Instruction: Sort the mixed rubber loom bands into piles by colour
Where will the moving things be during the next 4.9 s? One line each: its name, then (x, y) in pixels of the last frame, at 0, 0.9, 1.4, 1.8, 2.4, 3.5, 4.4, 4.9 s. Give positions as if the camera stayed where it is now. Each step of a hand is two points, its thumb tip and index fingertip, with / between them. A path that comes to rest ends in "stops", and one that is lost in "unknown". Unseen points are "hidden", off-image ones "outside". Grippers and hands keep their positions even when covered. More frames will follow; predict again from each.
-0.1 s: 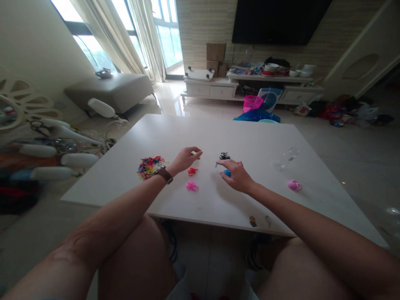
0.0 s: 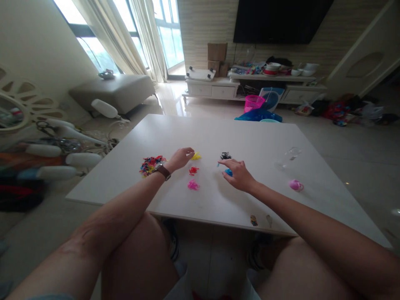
blue loom band: (219, 164) (232, 169) hidden hidden hidden hidden hidden hidden
yellow loom band: hidden hidden hidden hidden (167, 162) (184, 161) (212, 168) (211, 171)
left hand: (196, 153)/(196, 154) (187, 152)/(188, 152) (176, 152)/(178, 152) (171, 149)/(172, 149) (167, 163)/(166, 162) (184, 162)/(183, 160) (216, 173)/(214, 167) (216, 175)/(213, 170)
right hand: (224, 172)/(216, 161) (235, 170)/(231, 168) (236, 173)/(234, 174) (239, 176)/(238, 180) (238, 173)/(238, 176) (232, 173)/(230, 173) (225, 182)/(214, 170) (223, 185)/(211, 173)

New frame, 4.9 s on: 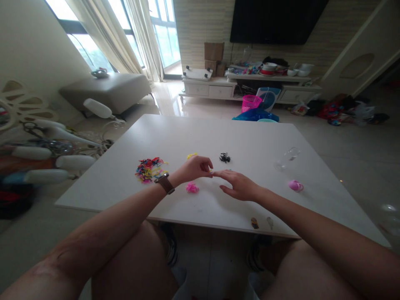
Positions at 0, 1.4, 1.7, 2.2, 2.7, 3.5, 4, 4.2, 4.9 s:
yellow loom band: (210, 172) (189, 154) hidden hidden hidden hidden hidden hidden hidden
left hand: (214, 177)/(211, 171) (189, 152)/(188, 155) (176, 149)/(177, 151) (152, 150)/(154, 151) (156, 156)/(155, 155) (162, 163)/(161, 162) (162, 162)/(160, 162) (161, 163)/(160, 163) (161, 166)/(162, 164)
right hand: (222, 187)/(210, 175) (236, 172)/(232, 170) (236, 172)/(233, 171) (236, 174)/(232, 173) (234, 172)/(232, 171) (235, 172)/(233, 172) (234, 173)/(233, 173) stops

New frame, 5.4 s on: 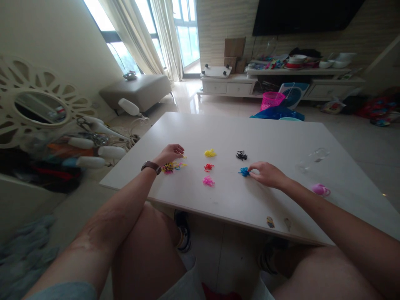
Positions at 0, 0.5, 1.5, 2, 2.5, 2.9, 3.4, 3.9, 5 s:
pink loom band: hidden (183, 156) (203, 159) (232, 170) (233, 170) (234, 171) (232, 170) (232, 170) (229, 172)
left hand: (185, 157)/(184, 153) (184, 158)/(182, 155) (204, 163)/(203, 157) (232, 174)/(233, 166) (235, 168)/(232, 165) (238, 169)/(233, 168) (235, 166)/(230, 165) (235, 167)/(230, 166) (231, 167)/(227, 165)
right hand: (251, 173)/(248, 174) (250, 174)/(248, 174) (244, 176)/(238, 172) (239, 184)/(227, 171) (240, 182)/(231, 173) (239, 182)/(229, 175) stops

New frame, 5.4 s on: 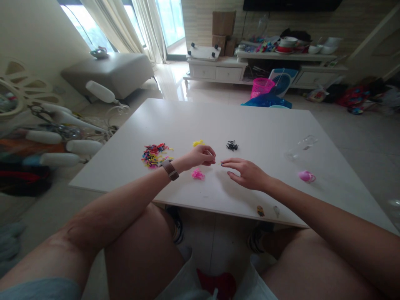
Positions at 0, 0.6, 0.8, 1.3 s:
pink loom band: (214, 162) (201, 172) (199, 176) (199, 176)
left hand: (217, 160)/(214, 158) (199, 174)/(200, 173) (203, 172)/(204, 170) (217, 166)/(219, 167)

